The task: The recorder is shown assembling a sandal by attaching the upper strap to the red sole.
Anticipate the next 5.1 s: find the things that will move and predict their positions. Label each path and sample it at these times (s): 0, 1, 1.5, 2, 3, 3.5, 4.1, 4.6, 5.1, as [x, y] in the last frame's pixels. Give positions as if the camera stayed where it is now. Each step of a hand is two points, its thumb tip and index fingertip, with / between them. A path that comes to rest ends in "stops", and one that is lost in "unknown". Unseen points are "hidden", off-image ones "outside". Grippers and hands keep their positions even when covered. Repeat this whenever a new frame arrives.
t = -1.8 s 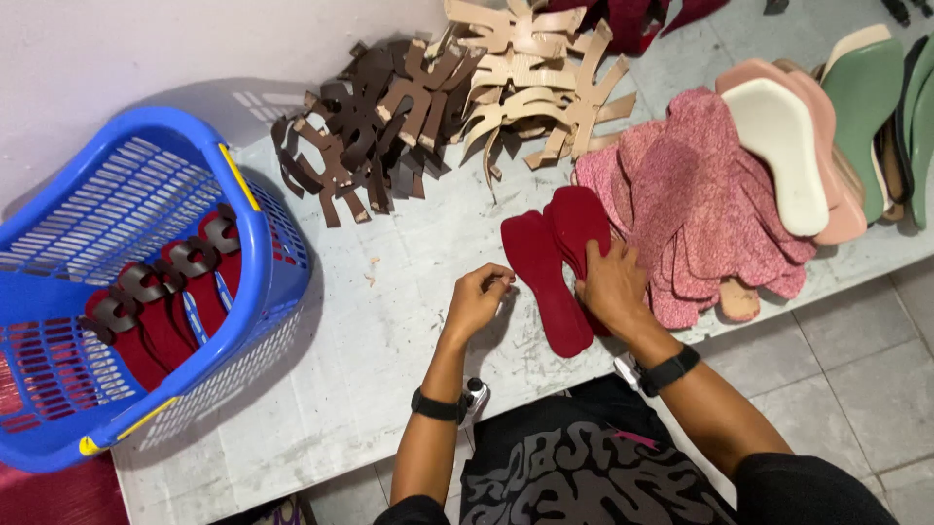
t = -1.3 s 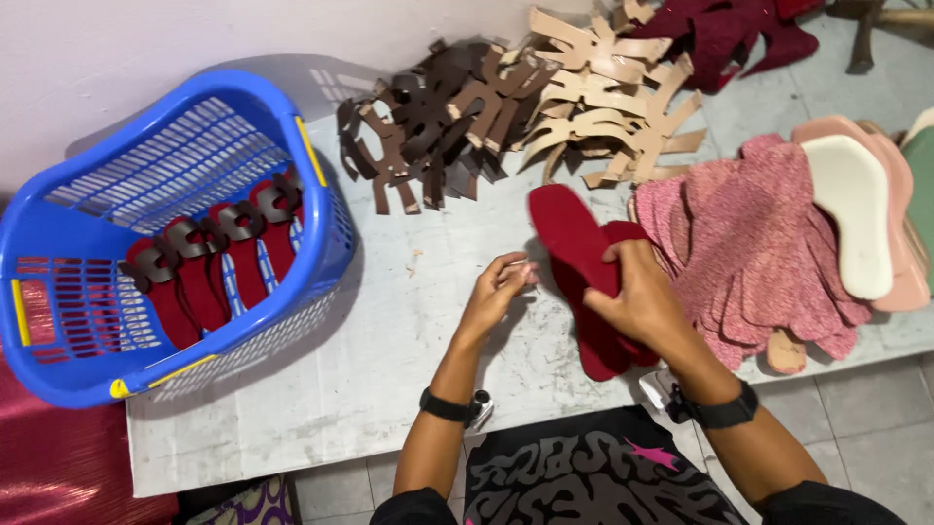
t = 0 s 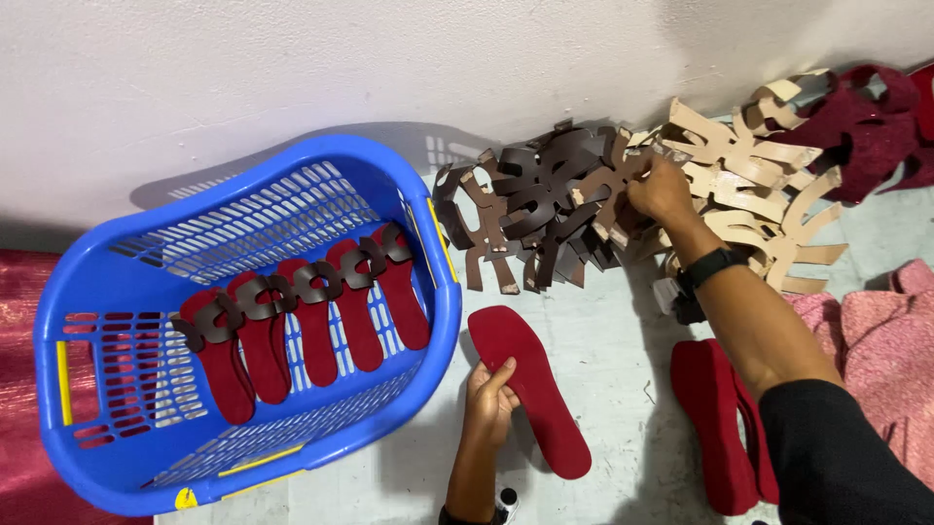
red sandal sole: [534, 388] [528, 393] [530, 409] [554, 419] [624, 500] [613, 493] [609, 504] outside outside
dark brown H-shaped strap: [628, 197] [637, 219] [621, 215] [670, 252] [650, 453] [651, 446] [642, 454] [641, 466] [635, 478]
left hand: [510, 360]/[512, 344] [511, 369]/[511, 357] [511, 382]/[512, 366] [536, 387]/[537, 368] [604, 450]/[609, 434] [580, 435]/[586, 440] [583, 446]/[562, 420] [591, 464]/[556, 411] [586, 461]/[573, 433]
right hand: [631, 187]/[640, 175] [637, 232]/[628, 200] [631, 216]/[627, 204] [681, 246]/[673, 222] [628, 433]/[655, 431] [631, 414]/[664, 421] [635, 431]/[651, 428] [630, 441]/[653, 443] [621, 451]/[644, 450]

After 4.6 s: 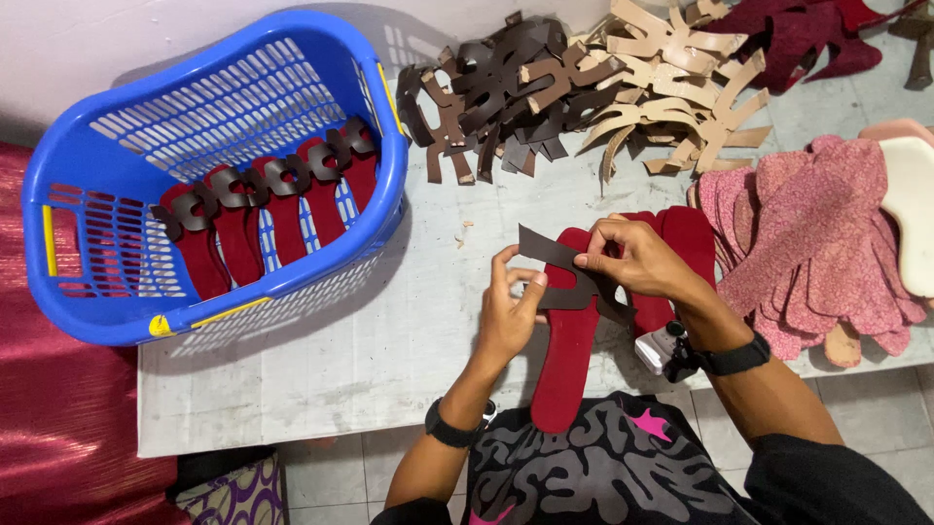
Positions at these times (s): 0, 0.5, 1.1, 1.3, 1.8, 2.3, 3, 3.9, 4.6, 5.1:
red sandal sole: [569, 332] [566, 338] [564, 337] [565, 338] [563, 337] [558, 337] [547, 339] [537, 332] [549, 318] [543, 277]
dark brown H-shaped strap: [587, 279] [580, 283] [580, 285] [579, 285] [576, 284] [568, 286] [554, 288] [540, 279] [547, 287] [558, 251]
left hand: [544, 277]/[515, 244] [539, 271]/[527, 249] [544, 268]/[542, 249] [549, 274]/[543, 249] [554, 277]/[549, 245] [541, 273]/[541, 255] [527, 268]/[525, 256] [503, 272]/[507, 256] [522, 256]/[515, 252] [528, 227]/[521, 219]
right hand: [577, 262]/[598, 264] [569, 267]/[590, 267] [569, 268]/[590, 266] [567, 267]/[590, 265] [564, 266]/[587, 265] [551, 266]/[573, 261] [545, 272]/[556, 273] [572, 262]/[564, 231] [589, 260]/[576, 235] [588, 211]/[571, 209]

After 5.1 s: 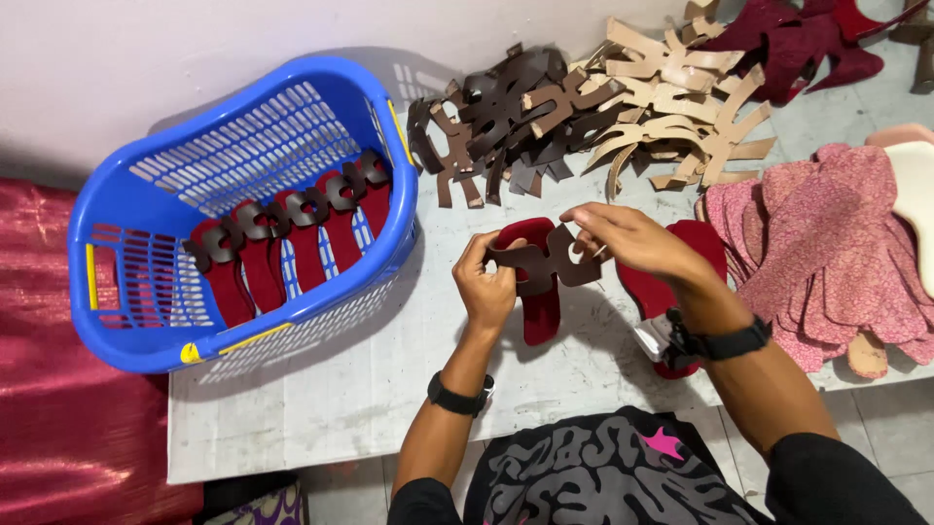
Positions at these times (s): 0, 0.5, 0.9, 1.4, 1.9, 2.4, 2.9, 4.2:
red sandal sole: [536, 289] [542, 242] [586, 238] [597, 252] [565, 289] [536, 297] [547, 316] [621, 327]
dark brown H-shaped strap: [550, 264] [563, 237] [615, 269] [620, 281] [592, 276] [560, 282] [566, 278] [601, 266]
left hand: [520, 241]/[512, 234] [534, 219]/[527, 206] [584, 238]/[579, 226] [584, 247]/[586, 231] [576, 241]/[571, 225] [550, 248]/[547, 235] [550, 250]/[549, 238] [567, 264]/[575, 245]
right hand: [577, 225]/[563, 224] [589, 181]/[578, 164] [635, 211]/[613, 197] [644, 227]/[623, 221] [597, 250]/[595, 234] [561, 257]/[558, 244] [568, 255]/[576, 254] [600, 236]/[602, 242]

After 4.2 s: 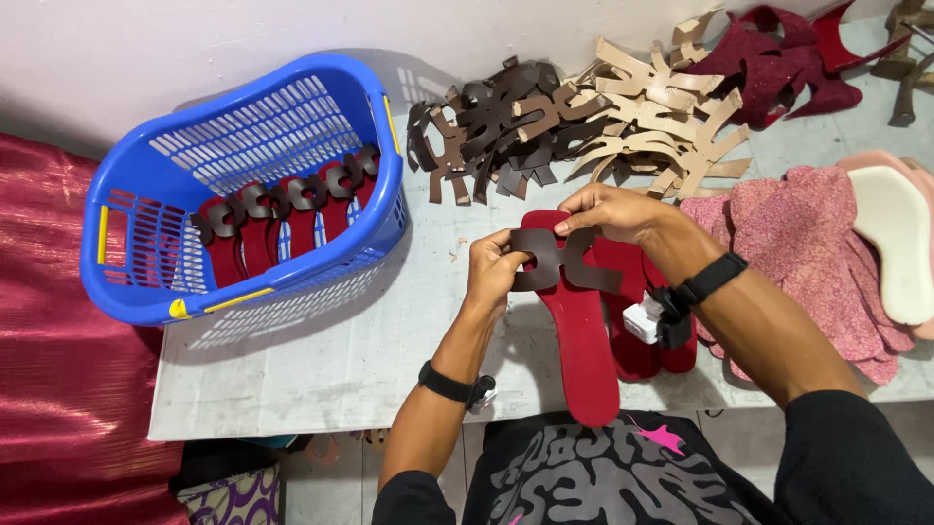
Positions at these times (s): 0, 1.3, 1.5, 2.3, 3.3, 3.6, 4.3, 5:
red sandal sole: [575, 316] [559, 315] [532, 289] [542, 273] [546, 273] [549, 275] stops
dark brown H-shaped strap: [560, 258] [548, 266] [509, 251] [510, 233] [516, 231] [521, 232] [526, 235] [527, 239]
left hand: [529, 254]/[538, 236] [518, 256]/[524, 239] [483, 255]/[483, 234] [484, 240]/[482, 217] [492, 238]/[483, 223] [494, 241]/[487, 223] stops
right hand: [561, 229]/[563, 235] [549, 224]/[546, 237] [578, 181]/[561, 202] [555, 242]/[553, 213] [561, 228]/[546, 230] [563, 238]/[553, 229] [572, 235]/[573, 223] [569, 257]/[556, 232]

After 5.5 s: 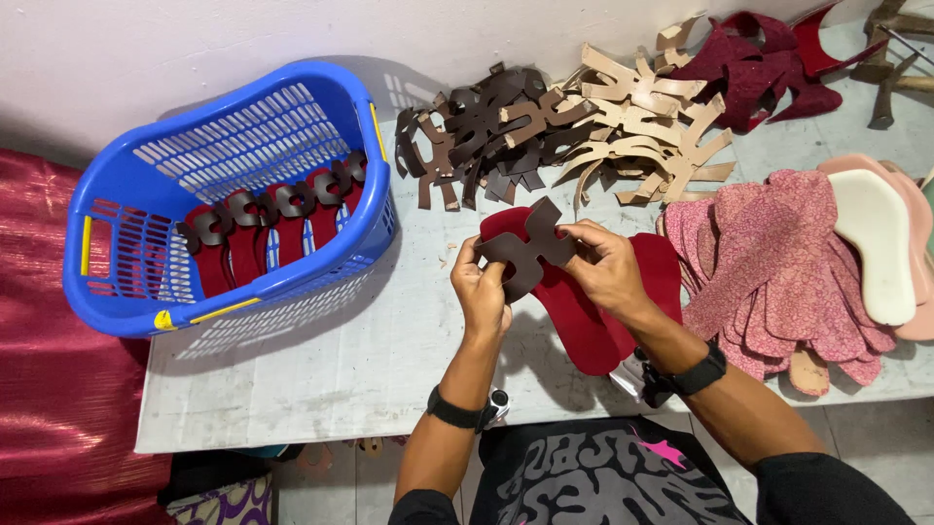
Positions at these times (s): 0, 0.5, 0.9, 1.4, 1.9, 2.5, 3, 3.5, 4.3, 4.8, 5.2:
red sandal sole: [558, 295] [562, 302] [560, 308] [573, 296] [569, 298] [561, 307] [558, 313] [557, 327] [578, 358] [589, 353] [592, 351]
dark brown H-shaped strap: [530, 249] [536, 258] [537, 263] [560, 240] [560, 240] [547, 253] [541, 256] [533, 277] [534, 329] stops
left hand: [505, 253]/[497, 234] [510, 259]/[503, 242] [511, 260]/[506, 244] [510, 266]/[501, 238] [540, 285]/[528, 256] [524, 289]/[512, 263] [514, 295]/[506, 272] [476, 269]/[506, 271] [519, 344]/[537, 311] [529, 335]/[533, 305] [526, 327]/[531, 322]
right hand: [552, 254]/[550, 232] [554, 256]/[550, 216] [554, 265]/[542, 246] [576, 251]/[572, 222] [580, 253]/[578, 222] [566, 262]/[566, 233] [557, 265]/[556, 239] [552, 283]/[548, 258] [550, 322]/[532, 299] [554, 311]/[545, 303] [551, 312]/[542, 303]

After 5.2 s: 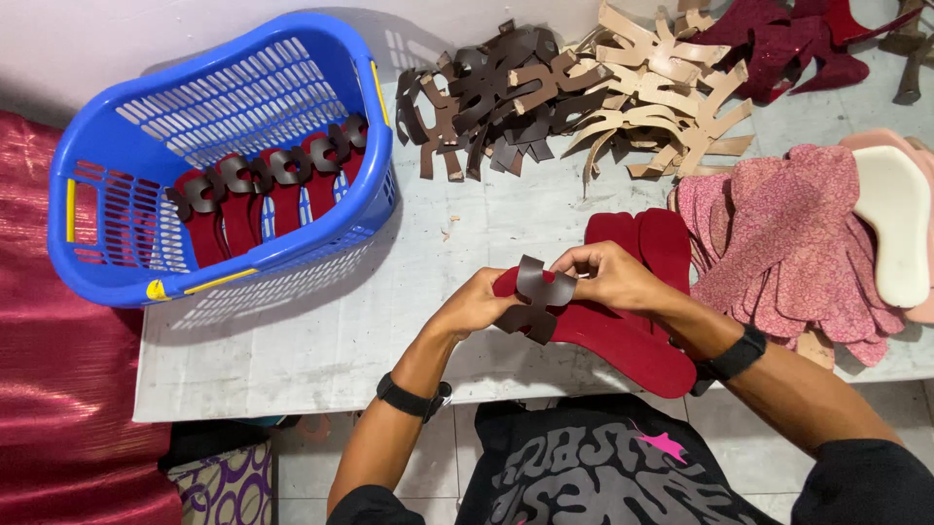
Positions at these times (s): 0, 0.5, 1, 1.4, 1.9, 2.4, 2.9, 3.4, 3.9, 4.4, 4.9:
red sandal sole: [598, 330] [602, 316] [601, 322] [589, 322] [567, 231] [551, 181] [582, 236] [585, 239] [589, 241] [562, 243] [411, 278]
dark brown H-shaped strap: [536, 303] [530, 300] [530, 299] [523, 298] [484, 254] [486, 240] [511, 267] [516, 269] [521, 274] [500, 278] [364, 302]
left hand: [530, 304]/[536, 299] [531, 295]/[536, 294] [521, 293]/[534, 286] [515, 294]/[530, 272] [480, 261]/[484, 234] [484, 247]/[473, 223] [505, 263]/[509, 255] [514, 274]/[517, 261] [511, 282]/[516, 267] [485, 287]/[487, 275] [355, 303]/[361, 289]
right hand: [558, 289]/[548, 280] [552, 290]/[551, 282] [548, 289]/[557, 291] [541, 285]/[555, 291] [579, 245]/[558, 251] [544, 245]/[536, 243] [547, 263]/[537, 273] [549, 271]/[544, 271] [556, 276]/[548, 279] [534, 276]/[534, 289] [537, 264]/[538, 252]

